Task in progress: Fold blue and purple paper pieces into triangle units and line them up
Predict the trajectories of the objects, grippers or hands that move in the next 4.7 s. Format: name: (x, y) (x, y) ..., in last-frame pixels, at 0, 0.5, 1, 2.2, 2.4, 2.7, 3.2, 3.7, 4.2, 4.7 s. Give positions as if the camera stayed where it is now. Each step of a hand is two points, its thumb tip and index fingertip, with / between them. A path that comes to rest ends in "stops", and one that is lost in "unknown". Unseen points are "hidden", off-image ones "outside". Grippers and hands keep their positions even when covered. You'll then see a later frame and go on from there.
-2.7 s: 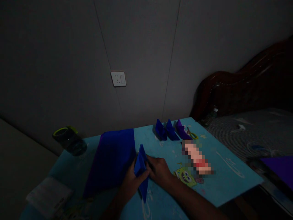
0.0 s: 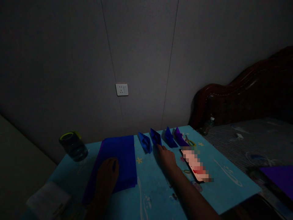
light blue paper boat: (145, 143) (145, 143) (145, 143) (153, 139) stops
left hand: (117, 161)/(117, 160) (117, 161)/(117, 160) (118, 162)/(118, 160) (118, 162)/(119, 160) (118, 162)/(119, 160) (119, 162)/(119, 160) (119, 162)/(120, 160) (119, 162)/(120, 161) (109, 162)/(107, 159) (106, 164)/(102, 161)
right hand: (160, 151)/(158, 145) (164, 146)/(163, 145) (152, 154)/(151, 146) (159, 147)/(160, 148) (170, 144)/(171, 141) (174, 144)/(174, 147) (177, 144)/(177, 146) (176, 144)/(176, 147) (158, 154)/(156, 151) (141, 161)/(141, 159)

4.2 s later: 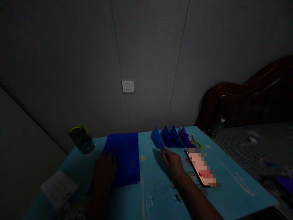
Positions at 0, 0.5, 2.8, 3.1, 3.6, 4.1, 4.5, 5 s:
blue paper sheet: (122, 158) (123, 158) (147, 172) (144, 166) (143, 164) (141, 168) stops
left hand: (114, 157)/(111, 153) (111, 159)/(107, 156) (133, 163)/(134, 156) (129, 159)/(127, 151) (133, 161)/(134, 153) (135, 163)/(137, 154) (135, 166)/(138, 157) (136, 170)/(142, 166)
right hand: (162, 153)/(160, 150) (144, 159)/(144, 156) (164, 153)/(163, 158) (165, 147)/(160, 144) (157, 156)/(157, 151) (154, 167)/(147, 159) (150, 185)/(145, 162) (146, 179)/(143, 171)

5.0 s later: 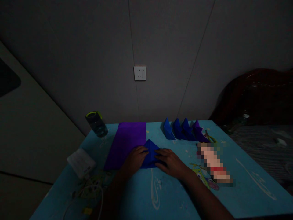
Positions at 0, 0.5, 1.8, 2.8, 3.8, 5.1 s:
blue paper sheet: (151, 155) (150, 154) (155, 155) (153, 150) (154, 142) (155, 141)
left hand: (146, 156)/(152, 153) (146, 157)/(149, 151) (150, 155)/(149, 151) (147, 150)/(146, 147) (140, 143)/(137, 137) (140, 144)/(138, 143)
right hand: (156, 165)/(153, 158) (155, 155)/(154, 153) (168, 147)/(169, 138) (170, 145)/(168, 146) (171, 144)/(168, 149) (172, 144)/(169, 147)

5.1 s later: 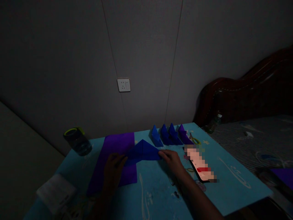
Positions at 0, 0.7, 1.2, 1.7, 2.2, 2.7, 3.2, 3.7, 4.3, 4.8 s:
blue paper sheet: (143, 151) (144, 153) (144, 150) (142, 149) (142, 148) (140, 147) (140, 149) (140, 148) (140, 156) (141, 162)
left hand: (127, 157)/(125, 157) (126, 159)/(126, 156) (126, 158)/(127, 156) (126, 157)/(126, 153) (125, 156)/(121, 152) (124, 157)/(124, 155) (129, 161)/(130, 155) (141, 169)/(146, 159) (133, 161)/(132, 152) (133, 162)/(133, 153)
right hand: (159, 152)/(157, 156) (160, 151)/(157, 150) (161, 150)/(159, 149) (161, 150)/(159, 147) (160, 150)/(162, 149) (158, 151)/(158, 150) (156, 155)/(154, 153) (145, 162)/(142, 165) (148, 162)/(146, 168) (151, 169)/(148, 157)

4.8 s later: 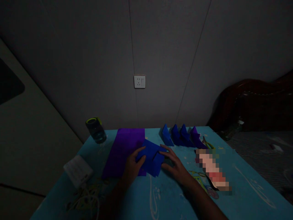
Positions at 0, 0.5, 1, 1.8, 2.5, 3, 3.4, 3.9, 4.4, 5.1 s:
blue paper sheet: (152, 157) (157, 164) (156, 162) (154, 157) (160, 157) (156, 163) (153, 160) (156, 160) (156, 159) (154, 158)
left hand: (145, 155)/(144, 148) (149, 161)/(152, 154) (147, 157)/(145, 146) (146, 155)/(146, 146) (154, 166)/(161, 166) (156, 163)/(156, 167) (153, 159)/(152, 159) (152, 160)/(151, 157) (152, 161)/(153, 154) (151, 161)/(151, 151)
right hand: (162, 165)/(160, 153) (164, 157)/(162, 156) (165, 153)/(163, 149) (160, 161)/(156, 160) (162, 157)/(162, 152) (158, 161)/(165, 167) (162, 160)/(158, 165) (160, 166)/(152, 157) (159, 166)/(154, 157) (159, 163)/(155, 154)

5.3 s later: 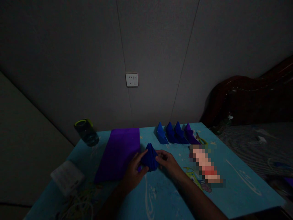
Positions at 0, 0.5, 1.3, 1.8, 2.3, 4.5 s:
blue paper sheet: (150, 158) (148, 164) (152, 173) (149, 162) (147, 156) (132, 161)
left hand: (148, 166)/(147, 150) (147, 163)/(144, 165) (151, 170)/(150, 165) (138, 154)/(139, 154) (132, 153)/(133, 150) (131, 150)/(133, 151)
right hand: (155, 157)/(153, 154) (155, 159)/(152, 163) (152, 164)/(158, 172) (161, 152)/(159, 156) (163, 150)/(160, 151) (146, 176)/(147, 190)

